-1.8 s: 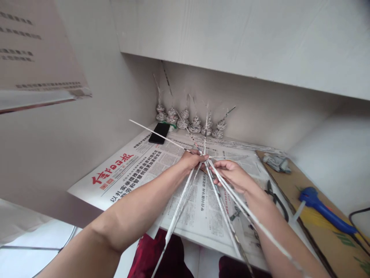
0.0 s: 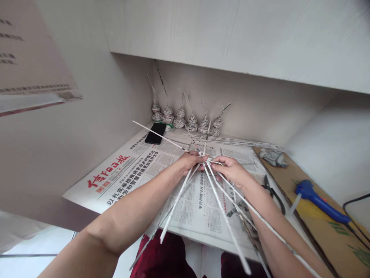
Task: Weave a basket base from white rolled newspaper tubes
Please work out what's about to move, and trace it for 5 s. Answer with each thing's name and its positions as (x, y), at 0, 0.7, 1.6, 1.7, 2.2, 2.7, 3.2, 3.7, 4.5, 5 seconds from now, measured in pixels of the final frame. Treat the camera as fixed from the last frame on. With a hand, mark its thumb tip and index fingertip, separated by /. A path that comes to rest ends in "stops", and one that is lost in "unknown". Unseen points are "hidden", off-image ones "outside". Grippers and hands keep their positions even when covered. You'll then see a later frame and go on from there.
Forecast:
woven newspaper-tube basket base with long spokes: (205, 161) (203, 161) (203, 161) (203, 159) (202, 158) (201, 157) (202, 156) (202, 156) (201, 155) (203, 153)
blue hot glue gun: (317, 201) (317, 201) (317, 201) (317, 201) (324, 200) (324, 201) (327, 206) stops
black scissors: (270, 193) (270, 193) (270, 193) (270, 193) (270, 193) (270, 193) (270, 193) (270, 193) (255, 166) (257, 168)
left hand: (211, 157)/(206, 157) (209, 159)/(205, 157) (209, 159)/(206, 158) (209, 159)/(207, 157) (208, 157)/(206, 156) (206, 154)/(203, 153) (205, 155)/(204, 154) (206, 155)/(203, 154) (207, 151)/(203, 151) (206, 151)/(204, 150)
right hand: (209, 165)/(211, 166) (207, 170)/(209, 169) (266, 212)/(267, 222) (266, 203)/(269, 214) (267, 195)/(268, 197) (267, 192)/(275, 195) (297, 221)/(299, 227) (288, 204)/(295, 214) (253, 189)/(245, 186) (256, 182)/(257, 183)

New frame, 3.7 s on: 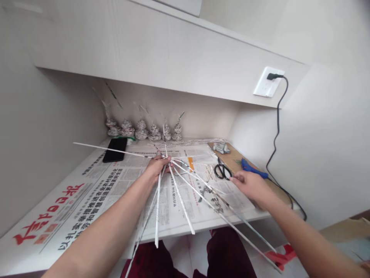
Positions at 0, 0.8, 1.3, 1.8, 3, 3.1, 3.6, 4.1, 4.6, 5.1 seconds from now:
woven newspaper-tube basket base with long spokes: (168, 161) (167, 160) (169, 158) (169, 158) (170, 158) (170, 158) (173, 162) (175, 163) (178, 167) (180, 169)
black scissors: (221, 168) (209, 157) (213, 159) stops
left hand: (172, 158)/(169, 158) (172, 155)/(168, 155) (171, 155)/(169, 155) (172, 155)/(169, 155) (173, 155)/(170, 156) (173, 155)/(171, 156) (178, 159)/(175, 160) (181, 159)/(177, 161) (183, 163)/(180, 164) (183, 163)/(177, 168)
right hand: (232, 177)/(237, 182) (212, 175)/(207, 175) (213, 169)/(215, 170) (216, 172)/(217, 173) unknown

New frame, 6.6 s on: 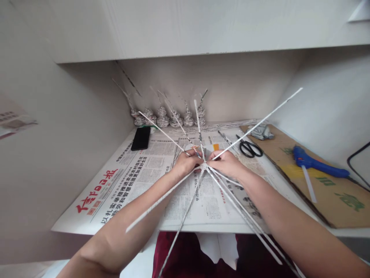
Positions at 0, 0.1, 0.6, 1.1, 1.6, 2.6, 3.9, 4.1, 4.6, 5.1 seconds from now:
left hand: (205, 161)/(203, 157) (204, 160)/(203, 156) (201, 163)/(204, 153) (209, 172)/(208, 167) (209, 168)/(205, 168) (209, 169)/(207, 164) (208, 166)/(204, 163) (208, 167)/(205, 164) (207, 169)/(206, 166) (207, 170)/(208, 166)
right hand: (207, 163)/(209, 164) (207, 163)/(209, 163) (208, 164)/(211, 165) (205, 167)/(207, 168) (206, 163)/(208, 163) (205, 168)/(210, 162) (213, 168)/(216, 171) (213, 167)/(214, 166) (215, 165)/(214, 167) (218, 166)/(215, 169)

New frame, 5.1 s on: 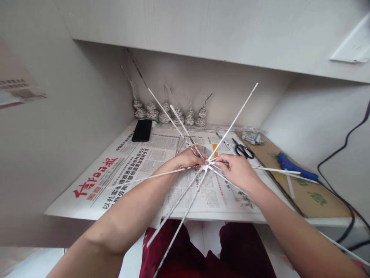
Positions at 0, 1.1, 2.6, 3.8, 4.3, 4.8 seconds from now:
right hand: (219, 162)/(216, 165) (212, 165)/(210, 166) (217, 169)/(212, 171) (217, 177)/(212, 169) (219, 176)/(214, 174) (219, 177)/(214, 168)

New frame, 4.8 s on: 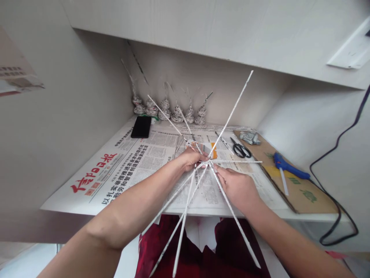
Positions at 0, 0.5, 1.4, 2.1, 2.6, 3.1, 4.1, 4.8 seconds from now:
woven newspaper-tube basket base with long spokes: (209, 162) (208, 160) (206, 152) (212, 149) (202, 156) (203, 156) (204, 158) (203, 159)
left hand: (209, 160)/(209, 156) (209, 158)/(208, 153) (209, 149)/(205, 146) (207, 151)/(209, 142) (208, 150)/(201, 152) (207, 152)/(202, 152) (206, 151)/(201, 151) (203, 156)/(200, 152)
right hand: (218, 175)/(213, 165) (208, 175)/(207, 180) (206, 148)/(208, 155) (210, 144)/(214, 143) (201, 153)/(203, 153) (204, 153)/(204, 154) stops

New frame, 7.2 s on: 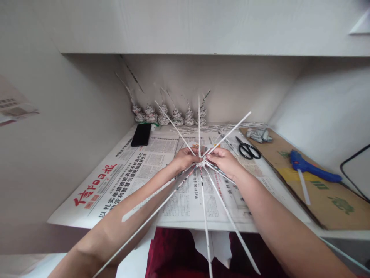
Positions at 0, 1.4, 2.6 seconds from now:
woven newspaper-tube basket base with long spokes: (202, 163) (201, 159) (193, 156)
left hand: (203, 161)/(203, 154) (201, 157)/(199, 155) (196, 152)/(191, 151)

